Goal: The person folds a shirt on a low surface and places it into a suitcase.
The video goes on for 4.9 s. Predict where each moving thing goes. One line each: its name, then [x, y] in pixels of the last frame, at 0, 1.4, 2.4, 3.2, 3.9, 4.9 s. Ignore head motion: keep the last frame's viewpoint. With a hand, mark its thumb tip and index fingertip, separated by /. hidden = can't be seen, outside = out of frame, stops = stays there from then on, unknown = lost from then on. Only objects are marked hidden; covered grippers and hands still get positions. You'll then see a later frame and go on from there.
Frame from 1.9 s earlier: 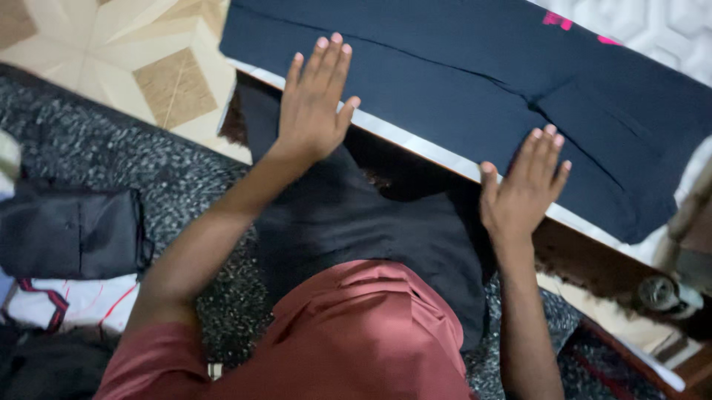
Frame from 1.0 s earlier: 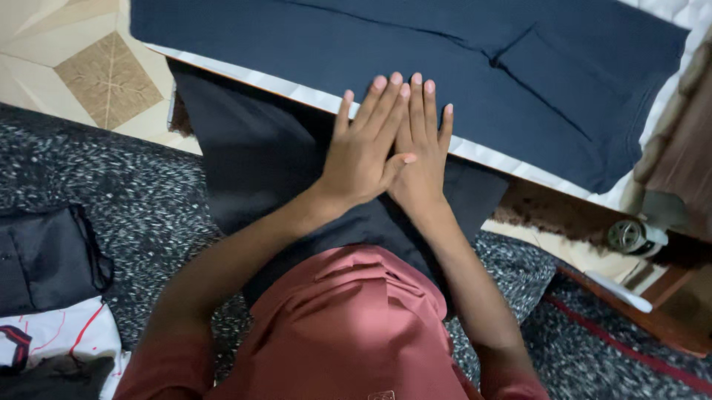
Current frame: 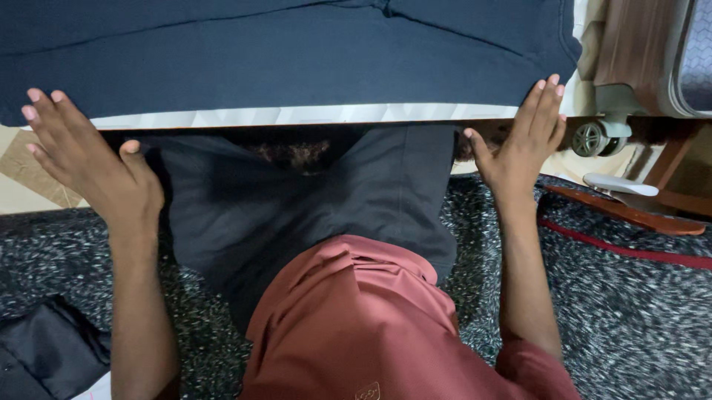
right hand: [464, 128]/[542, 85] outside outside outside outside outside

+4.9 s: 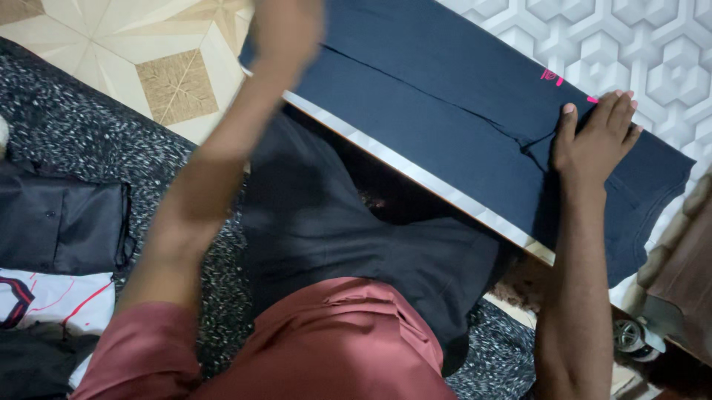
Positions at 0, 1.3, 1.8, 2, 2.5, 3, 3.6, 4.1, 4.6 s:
navy T-shirt with pink lettering: [456, 111] [456, 111] [456, 111] [456, 111] [445, 138] [449, 124] [468, 125] [474, 132] [494, 138]
left hand: [344, 4]/[333, 7] [286, 33]/[280, 18] [363, 98]/[352, 42] [261, 44]/[250, 42] [265, 44]/[264, 54] [263, 48]/[251, 41] [286, 44]/[253, 21] [301, 56]/[280, 34] [328, 92]/[306, 55]
right hand: [565, 107]/[613, 90] [435, 115]/[479, 76] [363, 162]/[396, 112] [363, 163]/[399, 114] [264, 71]/[286, 16] [253, 3]/[287, 6] [304, 12]/outside [273, 3]/outside outside

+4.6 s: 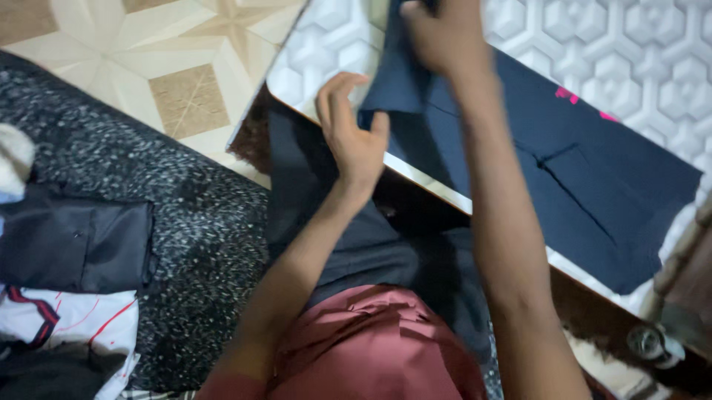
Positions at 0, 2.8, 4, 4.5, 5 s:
navy T-shirt with pink lettering: [534, 156] [551, 174] [565, 171] [554, 171] [561, 174]
left hand: [375, 112]/[361, 77] [509, 58]/[504, 63] [460, 190]/[488, 175] [406, 157]/[416, 150] [406, 159]/[415, 152]
right hand: [410, 9]/[423, 1] [576, 94]/[592, 92] [546, 130]/[561, 125] [505, 215]/[501, 203] [499, 219]/[502, 212]

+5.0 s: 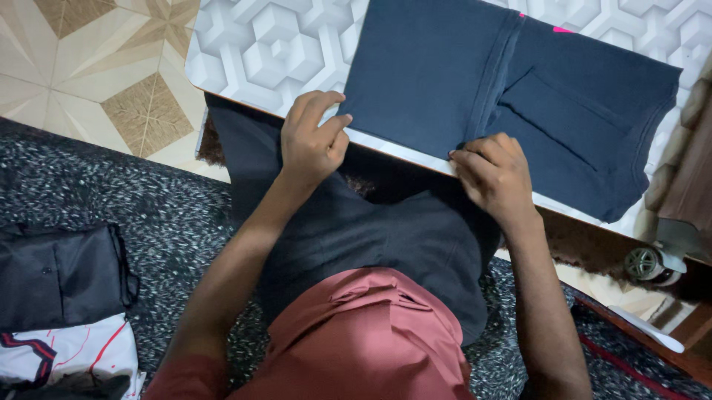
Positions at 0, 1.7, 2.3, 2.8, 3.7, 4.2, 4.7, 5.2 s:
navy T-shirt with pink lettering: [506, 100] [492, 93] [479, 78] [477, 26] [503, 66] [491, 84] [496, 92] [500, 66]
left hand: [339, 127]/[345, 118] [423, 21]/outside [408, 20]/outside [398, 35]/outside [468, 172]/[450, 106] [392, 124]/[382, 120] [420, 112]/[415, 89] [495, 67]/[494, 14]
right hand: [453, 164]/[453, 156] [433, 42]/[485, 7] [420, 56]/[483, 32] [428, 40]/outside [457, 155]/[512, 122] [511, 184]/[527, 184] [522, 168]/[555, 159] [501, 76]/[548, 45]

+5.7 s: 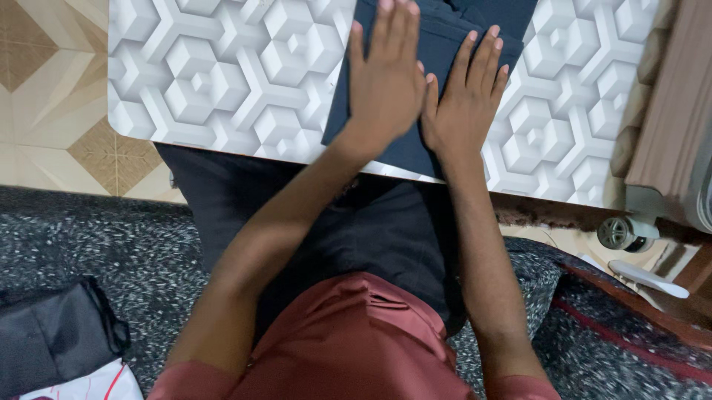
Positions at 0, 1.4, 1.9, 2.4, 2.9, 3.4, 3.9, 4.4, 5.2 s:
navy T-shirt with pink lettering: [428, 61] [428, 61] [407, 145] [397, 170] [387, 182] [404, 69] [398, 55] [393, 46] [405, 55]
right hand: [431, 73]/[476, 34] [473, 87]/[528, 45] [446, 198]/[450, 158] [458, 236]/[440, 220] [482, 293]/[463, 280] [498, 31]/[517, 12] [489, 19]/outside [391, 72]/[411, 32] [440, 45]/outside

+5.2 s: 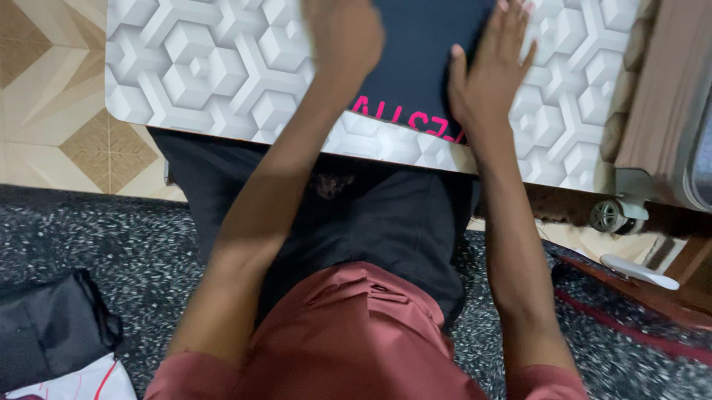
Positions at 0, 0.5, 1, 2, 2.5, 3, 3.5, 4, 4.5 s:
navy T-shirt with pink lettering: [417, 56] [413, 52] [422, 42] [412, 50] [435, 54] [441, 38] [429, 47] [466, 57] [470, 54]
left hand: [371, 10]/[363, 7] outside/[372, 1] [343, 15]/[329, 3] [363, 106]/[354, 51] [398, 80]/[393, 32] unknown
right hand: [453, 46]/[500, 3] [430, 14]/outside [466, 2]/[517, 3] [409, 75]/[458, 37] [369, 95]/[396, 46] [352, 96]/[392, 46] [421, 102]/[477, 55] [411, 139]/[453, 97] [400, 137]/[456, 98]

